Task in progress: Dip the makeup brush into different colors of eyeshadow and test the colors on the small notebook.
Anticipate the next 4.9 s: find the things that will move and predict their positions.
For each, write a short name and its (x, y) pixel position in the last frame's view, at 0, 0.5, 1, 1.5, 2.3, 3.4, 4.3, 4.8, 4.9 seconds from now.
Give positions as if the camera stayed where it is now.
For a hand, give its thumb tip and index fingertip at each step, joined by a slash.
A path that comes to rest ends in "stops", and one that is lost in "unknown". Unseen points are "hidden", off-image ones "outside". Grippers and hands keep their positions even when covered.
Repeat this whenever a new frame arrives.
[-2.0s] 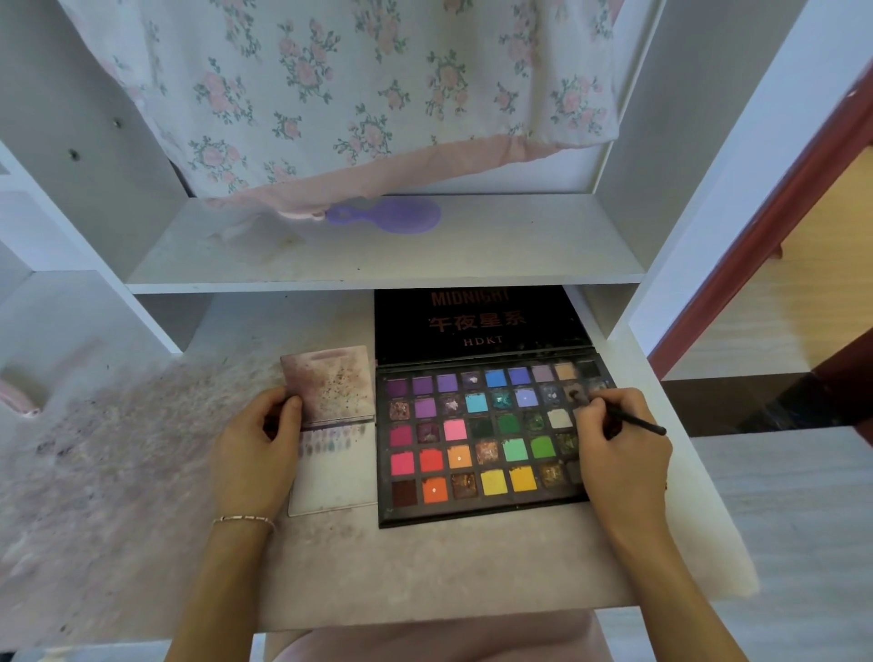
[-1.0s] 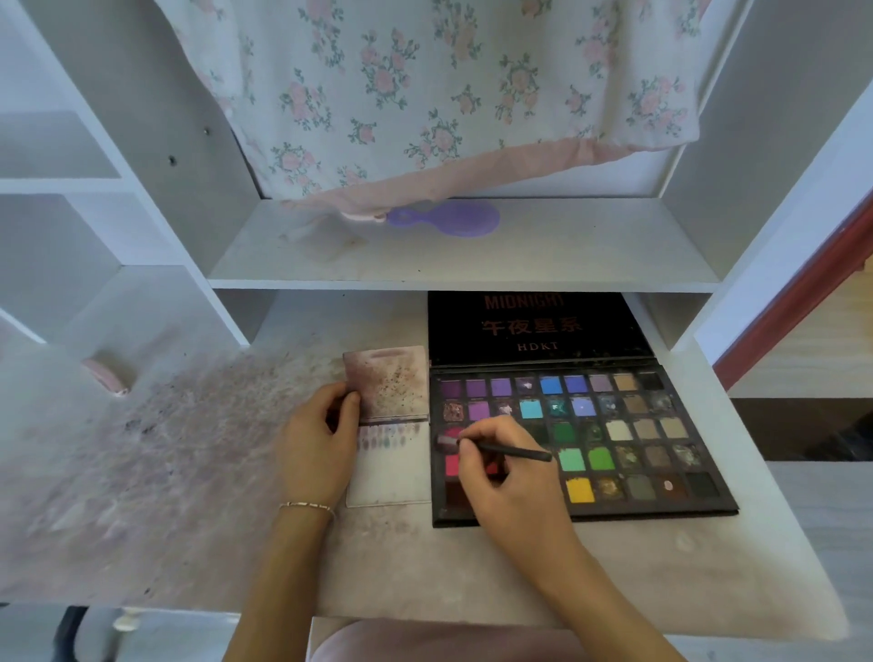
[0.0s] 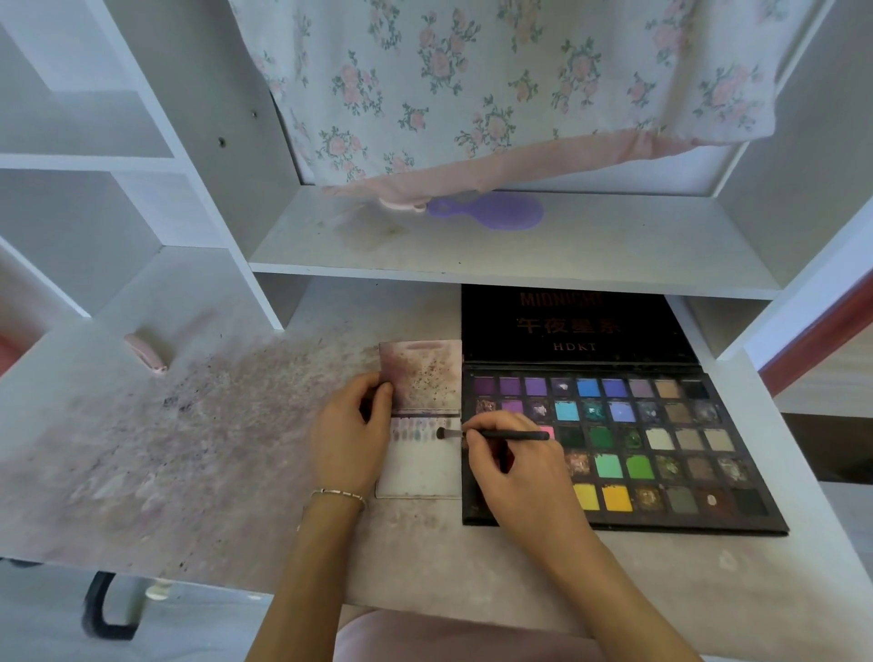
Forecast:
black makeup brush: (494, 433) (494, 433) (493, 433) (588, 437) (772, 454) (753, 456) (511, 429) stops
right hand: (468, 430)/(458, 428) (467, 429)/(457, 428) (467, 429)/(457, 428) (550, 419)/(540, 408) (734, 431)/(729, 413) (708, 432)/(705, 415) (484, 427)/(478, 430) (478, 431)/(473, 432) (478, 431)/(473, 434)

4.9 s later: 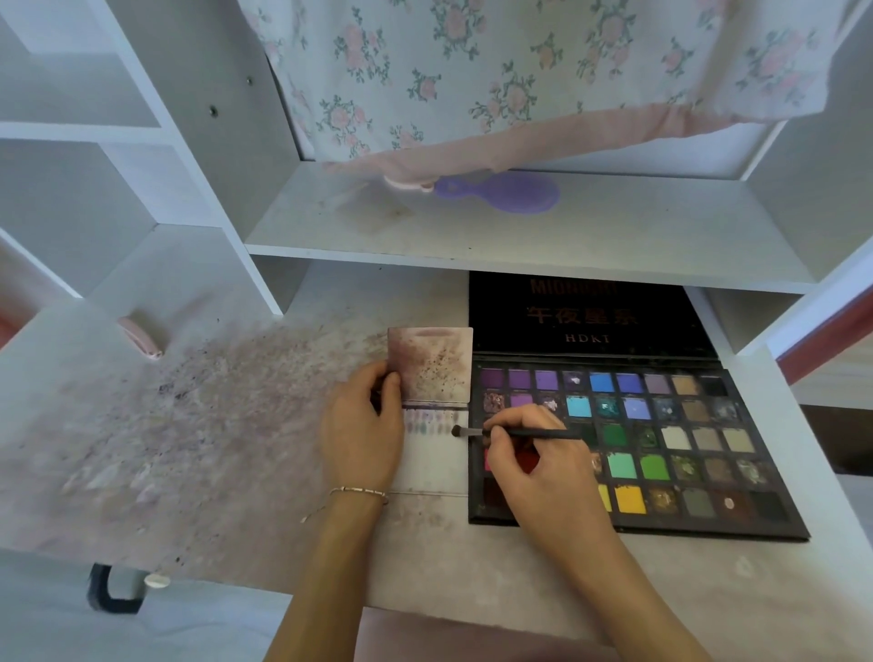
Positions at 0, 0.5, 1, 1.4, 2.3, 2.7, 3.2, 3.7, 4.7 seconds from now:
black makeup brush: (517, 431) (514, 433) (553, 439) (574, 422) (567, 419) (572, 420) (559, 432) (468, 449) (464, 451)
left hand: (390, 372)/(396, 363) (389, 372)/(393, 363) (390, 373)/(396, 364) (398, 377)/(406, 370) (403, 382)/(411, 377) stops
right hand: (487, 428)/(481, 431) (485, 428)/(480, 431) (520, 419)/(503, 419) (548, 403)/(524, 384) (536, 412)/(523, 431) (538, 410)/(522, 421) (523, 424)/(508, 423) (435, 450)/(426, 448) (433, 450)/(426, 453)

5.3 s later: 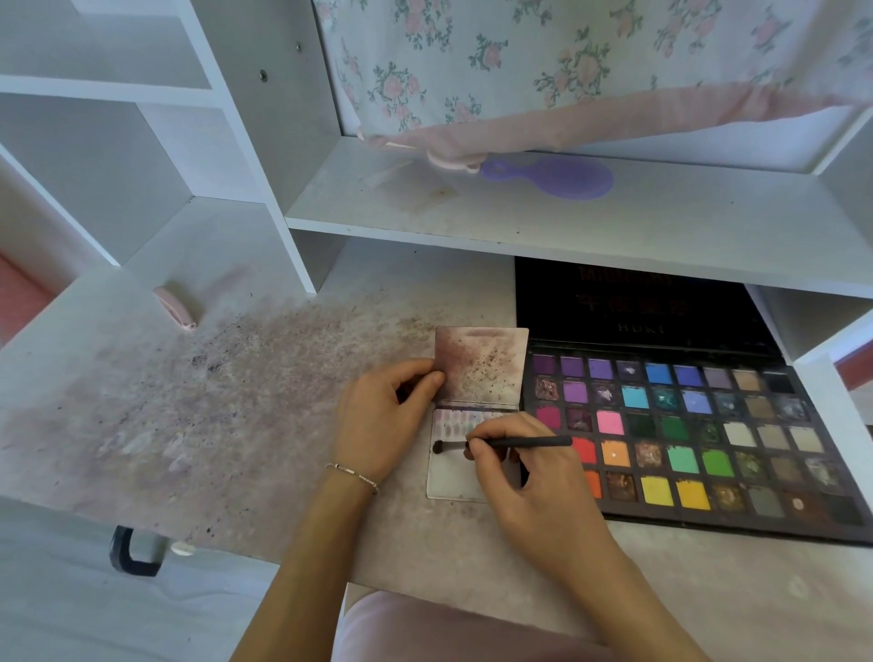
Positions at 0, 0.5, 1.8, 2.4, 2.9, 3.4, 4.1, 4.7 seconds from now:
black makeup brush: (503, 442) (564, 435) (655, 440) (669, 440) (517, 442) (511, 447) stops
right hand: (472, 442)/(463, 443) (527, 419)/(505, 402) (602, 428)/(598, 424) (610, 424)/(611, 424) (486, 445)/(477, 444) (481, 449)/(473, 449) stops

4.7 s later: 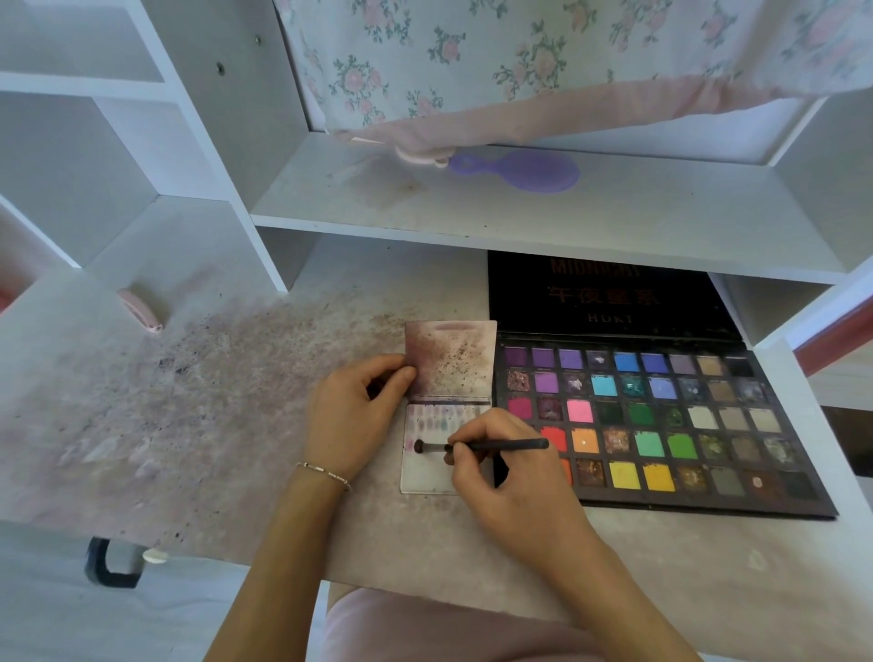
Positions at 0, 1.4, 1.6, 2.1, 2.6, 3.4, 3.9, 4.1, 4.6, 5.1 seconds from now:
black makeup brush: (482, 445) (673, 420) (658, 419) (659, 419) (576, 431) (491, 441) (492, 444) (492, 443) (529, 430) (653, 434)
right hand: (450, 447)/(445, 448) (622, 404)/(616, 406) (614, 409)/(606, 411) (614, 409)/(610, 414) (531, 425)/(530, 422) (461, 442)/(456, 442) (461, 442)/(455, 445) (460, 442)/(454, 442) (495, 419)/(480, 403) (600, 414)/(592, 409)

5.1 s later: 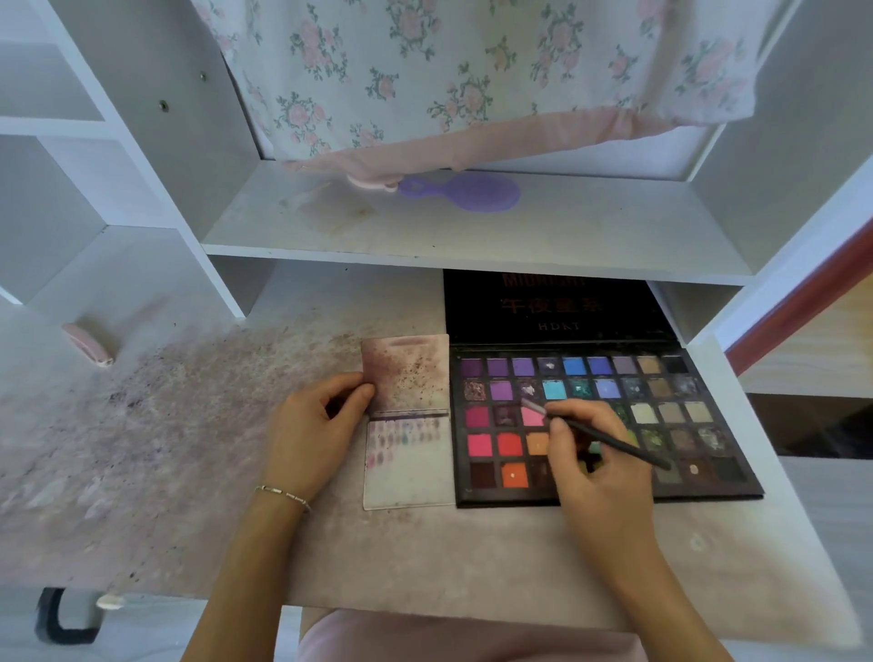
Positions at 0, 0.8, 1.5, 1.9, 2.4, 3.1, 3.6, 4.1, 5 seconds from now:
black makeup brush: (595, 433) (642, 420) (631, 419) (466, 441) (456, 446) (456, 445) (462, 440) (531, 436) (658, 438)
right hand: (548, 417)/(539, 413) (595, 413)/(591, 417) (580, 406)/(576, 415) (427, 442)/(424, 442) (420, 453)/(416, 453) (423, 452)/(419, 453) (430, 443)/(419, 440) (486, 425)/(474, 417) (613, 424)/(609, 423)

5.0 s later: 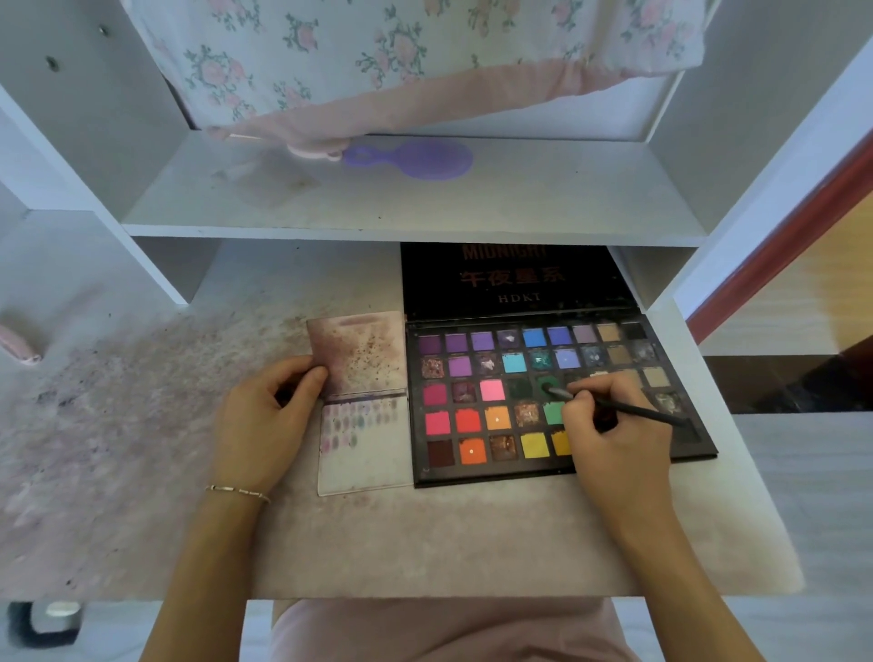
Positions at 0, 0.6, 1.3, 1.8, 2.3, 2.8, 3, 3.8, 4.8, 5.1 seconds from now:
black makeup brush: (614, 405) (617, 407) (499, 420) (427, 421) (423, 425) (422, 425) (422, 422) (458, 409) (651, 387) (653, 387)
right hand: (571, 394)/(565, 393) (571, 394)/(565, 396) (453, 415)/(445, 414) (394, 427)/(380, 424) (392, 429)/(381, 426) (392, 428)/(381, 426) (391, 426)/(380, 423) (422, 399)/(405, 383) (608, 377)/(599, 380) (607, 378)/(599, 383)

